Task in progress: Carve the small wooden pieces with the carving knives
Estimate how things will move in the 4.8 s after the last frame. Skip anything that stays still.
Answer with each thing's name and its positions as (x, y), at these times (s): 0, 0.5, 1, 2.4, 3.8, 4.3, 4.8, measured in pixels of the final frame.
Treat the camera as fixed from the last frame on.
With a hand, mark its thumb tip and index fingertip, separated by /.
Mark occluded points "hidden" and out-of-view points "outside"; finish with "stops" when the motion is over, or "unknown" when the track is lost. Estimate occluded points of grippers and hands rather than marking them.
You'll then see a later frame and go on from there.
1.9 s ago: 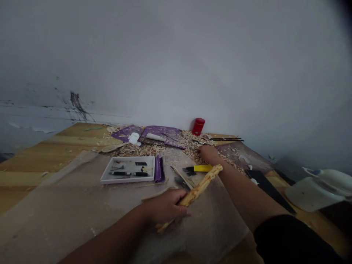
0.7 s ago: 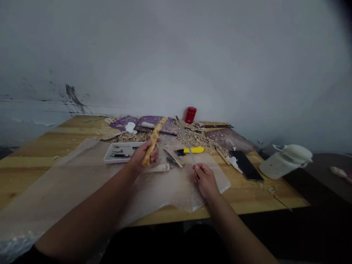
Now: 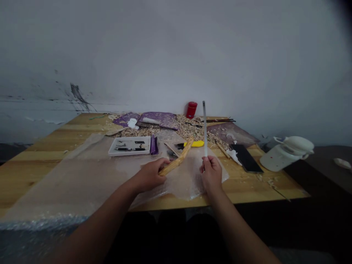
curved yellowish wooden branch: (179, 160) (208, 174) (200, 178) (203, 177) (216, 123) (215, 116) (219, 124)
long thin metal saw blade: (205, 133) (207, 172) (204, 179) (198, 174) (203, 171) stops
left hand: (165, 178)/(172, 166) (189, 184)/(192, 179) (182, 191)/(182, 182) (192, 185)/(193, 182) (179, 135)/(177, 134) (180, 129)/(178, 125) (178, 129)/(172, 117)
right hand: (205, 158)/(204, 160) (224, 208)/(219, 206) (224, 218)/(218, 202) (218, 221)/(209, 201) (207, 128)/(205, 127) (198, 142)/(211, 120) (191, 146)/(214, 109)

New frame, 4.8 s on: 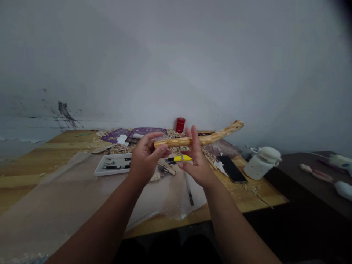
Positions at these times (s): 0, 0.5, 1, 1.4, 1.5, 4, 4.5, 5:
curved yellowish wooden branch: (200, 140) (202, 140) (196, 141) (190, 141) (191, 141) hidden hidden hidden
left hand: (166, 146)/(161, 135) (162, 149)/(160, 128) (155, 148)/(158, 144) (152, 148)/(154, 144) (152, 148)/(153, 144) (166, 192)/(164, 195) stops
right hand: (179, 161)/(195, 128) (182, 157)/(193, 128) (178, 159)/(189, 131) (178, 161)/(187, 134) (179, 162)/(186, 134) unknown

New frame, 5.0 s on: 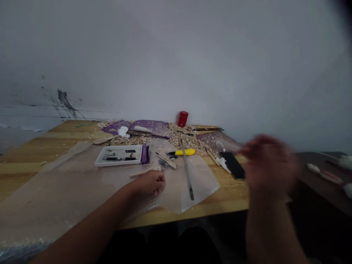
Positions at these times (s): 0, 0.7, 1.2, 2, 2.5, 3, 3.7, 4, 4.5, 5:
small pale tapered wooden piece: (144, 173) (151, 167) (183, 129) (185, 130) (186, 128) (184, 129) (183, 129) stops
left hand: (164, 185)/(164, 187) (149, 170)/(148, 168) (167, 131)/(168, 129) (172, 143)/(165, 129) (176, 148)/(164, 131) (175, 148)/(163, 131) (175, 148)/(163, 131) (175, 148)/(164, 132) (174, 148)/(164, 130) (169, 143)/(162, 127)

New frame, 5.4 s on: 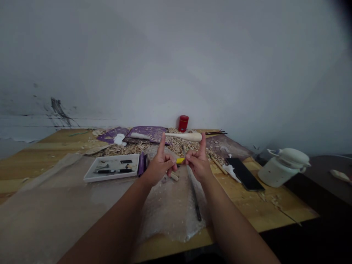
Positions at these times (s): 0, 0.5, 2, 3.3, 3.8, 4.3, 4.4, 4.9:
small pale tapered wooden piece: (184, 136) (180, 146) (158, 157) (153, 156) (151, 157) (147, 154) (148, 155) (150, 159)
wooden-handled carving knife: (173, 175) (173, 175) (167, 168) (160, 160) (157, 162) (152, 162) (153, 161) (154, 164)
left hand: (177, 160)/(162, 138) (165, 148)/(162, 145) (158, 160)/(158, 164) (154, 161)/(155, 164) (155, 164)/(155, 163) stops
right hand: (188, 156)/(202, 136) (186, 154)/(191, 141) (169, 174)/(170, 175) (174, 162)/(170, 159) (170, 167)/(166, 165) (166, 169)/(160, 164) (167, 168)/(162, 163) (170, 169)/(164, 165)

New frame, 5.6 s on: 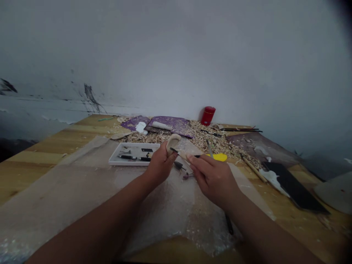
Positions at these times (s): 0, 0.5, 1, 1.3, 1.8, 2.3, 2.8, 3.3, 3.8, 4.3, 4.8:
wooden-handled carving knife: (185, 156) (185, 154) (188, 157) (184, 156) (185, 153) (187, 157) (182, 155) (183, 151) (184, 154) (182, 155) (200, 143)
left hand: (176, 153)/(175, 148) (178, 154)/(177, 150) (180, 156)/(177, 156) (176, 154)/(175, 152) (180, 153)/(176, 155) (175, 155)/(172, 156) (175, 153)/(173, 155) (177, 151)/(173, 152) (175, 153)/(173, 154) (177, 155)/(173, 155) (174, 147)/(180, 157)
right hand: (195, 169)/(186, 159) (194, 164)/(187, 157) (201, 164)/(191, 157) (195, 167)/(186, 158) (193, 163)/(186, 153) (196, 167)/(187, 157) (190, 168)/(182, 156) (195, 162)/(187, 152) (195, 164)/(185, 154) (193, 167)/(183, 155) (202, 153)/(199, 142)

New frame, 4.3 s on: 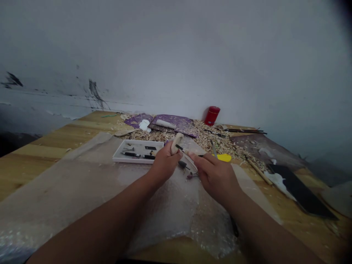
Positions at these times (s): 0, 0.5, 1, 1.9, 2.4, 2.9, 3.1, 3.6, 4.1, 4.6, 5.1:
small pale tapered wooden piece: (176, 144) (179, 149) (180, 150) (181, 148) (166, 146) (172, 148) (175, 150) (168, 148) (167, 150) (174, 151) (164, 149)
wooden-handled carving knife: (188, 153) (207, 142) (201, 148) (201, 148) (188, 160) (183, 170) (181, 173) (179, 171) (185, 170) (180, 175) (176, 170)
left hand: (183, 153)/(179, 153) (181, 145)/(186, 155) (185, 151)/(186, 159) (180, 146)/(177, 141) (166, 135)/(172, 149) (178, 145)/(176, 158) (180, 148)/(176, 162) (170, 137)/(172, 153) (173, 140)/(172, 154) (180, 149)/(173, 161) (168, 135)/(169, 150)
right hand: (199, 166)/(189, 154) (209, 152)/(206, 141) (201, 156)/(198, 147) (196, 156)/(197, 159) (197, 166)/(189, 158) (194, 175)/(184, 169) (192, 178)/(182, 174) (190, 178)/(180, 171) (196, 172)/(186, 168) (190, 180)/(181, 179) (188, 180)/(178, 172)

